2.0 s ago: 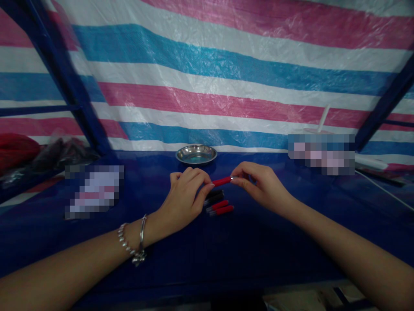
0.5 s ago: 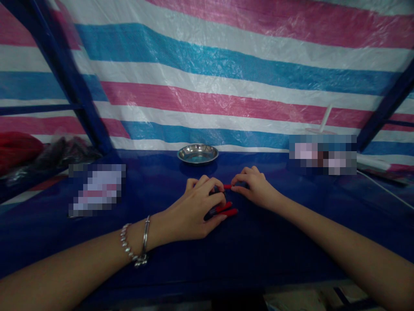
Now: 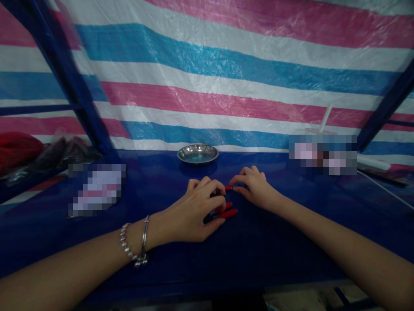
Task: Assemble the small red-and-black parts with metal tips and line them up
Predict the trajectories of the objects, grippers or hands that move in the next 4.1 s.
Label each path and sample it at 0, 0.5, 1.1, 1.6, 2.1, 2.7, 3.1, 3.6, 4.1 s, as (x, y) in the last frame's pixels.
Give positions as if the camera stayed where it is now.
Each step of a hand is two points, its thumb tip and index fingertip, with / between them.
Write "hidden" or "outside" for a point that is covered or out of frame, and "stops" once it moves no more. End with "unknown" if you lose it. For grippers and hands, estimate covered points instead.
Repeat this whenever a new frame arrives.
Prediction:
red pen grip section: (228, 213) (230, 216) (223, 188) (222, 188) (222, 189) (222, 180) (222, 182) stops
left hand: (222, 221)/(222, 217) (222, 223)/(218, 221) (219, 193)/(216, 195) (219, 194)/(216, 194) (219, 194)/(217, 194) (214, 186)/(212, 188) stops
right hand: (235, 187)/(230, 186) (236, 187)/(230, 182) (250, 186)/(247, 181) (250, 185)/(246, 185) (248, 184)/(247, 183) (237, 174)/(235, 174) (232, 180)/(232, 177) (231, 182)/(232, 181) (231, 185)/(233, 182)

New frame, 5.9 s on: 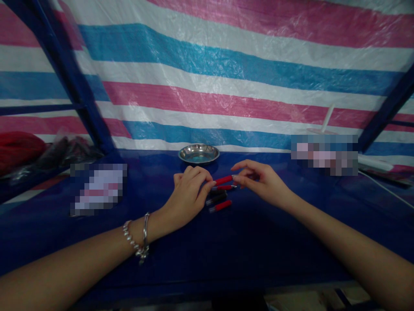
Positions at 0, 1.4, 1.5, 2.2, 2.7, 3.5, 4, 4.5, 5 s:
red pen grip section: (223, 180) (224, 182) (224, 182) (233, 171) (228, 182) stops
red pen grip section: (222, 206) (222, 206) (222, 206) (222, 206) (222, 206) (225, 205) (226, 208) (227, 208) (229, 197)
left hand: (214, 183)/(214, 186) (214, 185)/(213, 186) (215, 185)/(213, 186) (217, 192)/(216, 188) (222, 208)/(218, 205) (219, 211)/(218, 207) (220, 214)/(215, 210) (220, 214)/(216, 213) (222, 200)/(218, 202)
right hand: (234, 179)/(231, 174) (234, 182)/(235, 186) (234, 182)/(233, 183) (243, 171)/(243, 173) (238, 180)/(237, 180) (239, 182)/(239, 178) (245, 171)/(249, 175) (249, 185)/(254, 183) (251, 182)/(251, 181)

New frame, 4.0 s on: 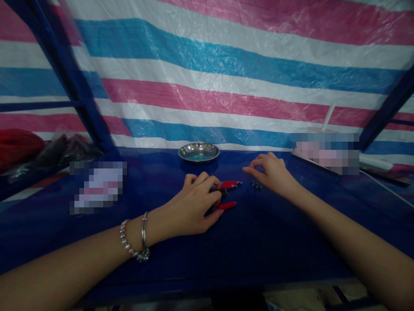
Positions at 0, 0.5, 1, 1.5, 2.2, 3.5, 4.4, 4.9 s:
red pen grip section: (227, 206) (227, 206) (229, 195) (226, 180) stops
left hand: (220, 212)/(216, 208) (221, 212)/(216, 211) (223, 198)/(218, 200) (218, 182)/(216, 189) (217, 181)/(216, 189) (218, 183)/(217, 190) (220, 190)/(215, 189) (217, 185)/(213, 186)
right hand: (246, 169)/(249, 173) (249, 183)/(255, 181) (251, 180)/(252, 179) (236, 177)/(237, 174) (235, 178)/(235, 175) (235, 180)/(237, 177) (234, 178)/(234, 180) (235, 179)/(236, 176)

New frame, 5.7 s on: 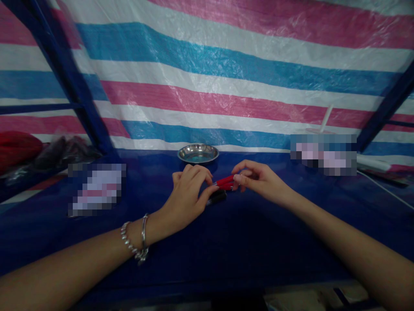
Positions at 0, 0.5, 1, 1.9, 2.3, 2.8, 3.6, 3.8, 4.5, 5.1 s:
red pen grip section: (224, 181) (224, 182) (224, 182) (224, 183) (224, 182) (224, 181) (233, 177) (233, 179) (232, 183) (230, 184)
left hand: (215, 187)/(212, 187) (216, 187)/(213, 188) (214, 185)/(211, 187) (214, 186)/(211, 187) (214, 185)/(211, 186) (214, 187)/(211, 186) (215, 204)/(212, 199) (215, 205)/(214, 201) (214, 210)/(214, 205) (214, 203)/(215, 201)
right hand: (233, 179)/(233, 178) (233, 178)/(235, 182) (234, 181)/(232, 180) (234, 182)/(235, 184) (233, 182)/(234, 184) (236, 183)/(232, 180) (242, 177)/(241, 176) (242, 180)/(241, 178) (246, 181)/(239, 181) (245, 182)/(237, 182)

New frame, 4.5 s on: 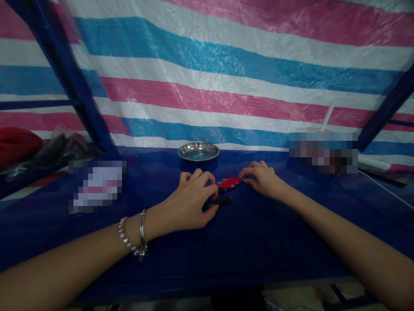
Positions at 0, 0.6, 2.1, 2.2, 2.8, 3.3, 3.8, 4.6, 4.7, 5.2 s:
black pen grip section: (223, 200) (225, 196) (225, 178) stops
left hand: (215, 207)/(214, 202) (215, 200)/(215, 199) (215, 186)/(214, 186) stops
right hand: (246, 179)/(239, 179) (245, 180)/(238, 180) (242, 178)/(242, 176) (236, 177)/(236, 177) (234, 180)/(235, 175) (233, 181)/(233, 178) (232, 177)/(234, 180) stops

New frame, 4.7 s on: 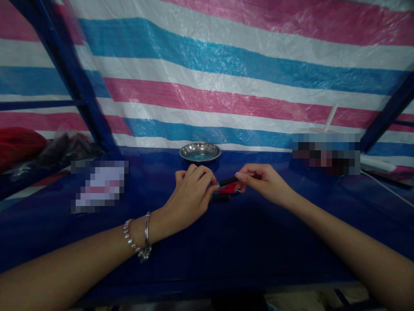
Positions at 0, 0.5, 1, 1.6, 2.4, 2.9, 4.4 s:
left hand: (216, 187)/(217, 187) (216, 185)/(215, 186) (216, 185)/(215, 186) (215, 184)/(215, 185) (214, 186)/(213, 184) (214, 186)/(213, 183) (216, 197)/(216, 196)
right hand: (235, 177)/(237, 183) (235, 178)/(238, 181) (236, 177)/(237, 184) (236, 182)/(235, 175) (236, 181)/(236, 180) (237, 182)/(234, 178) (246, 180)/(236, 179)

